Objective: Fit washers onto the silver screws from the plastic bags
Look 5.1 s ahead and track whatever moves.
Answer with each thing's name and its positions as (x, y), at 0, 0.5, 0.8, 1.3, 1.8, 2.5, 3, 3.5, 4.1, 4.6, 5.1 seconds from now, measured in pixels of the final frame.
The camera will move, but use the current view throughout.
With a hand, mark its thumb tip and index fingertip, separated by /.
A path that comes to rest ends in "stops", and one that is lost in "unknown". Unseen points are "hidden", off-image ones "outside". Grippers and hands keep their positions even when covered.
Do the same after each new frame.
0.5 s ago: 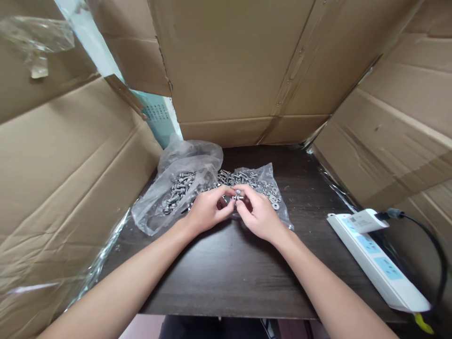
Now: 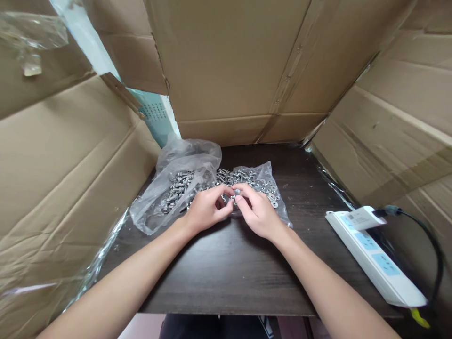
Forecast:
right hand: (237, 198)/(230, 192) (237, 199)/(232, 188) (239, 203)/(233, 182) (236, 202)/(230, 188) (239, 201)/(231, 187) (242, 202)/(232, 191) (250, 200)/(237, 192) (247, 198)/(236, 189) (242, 202)/(234, 186) (241, 201)/(233, 188) (241, 200)/(233, 190)

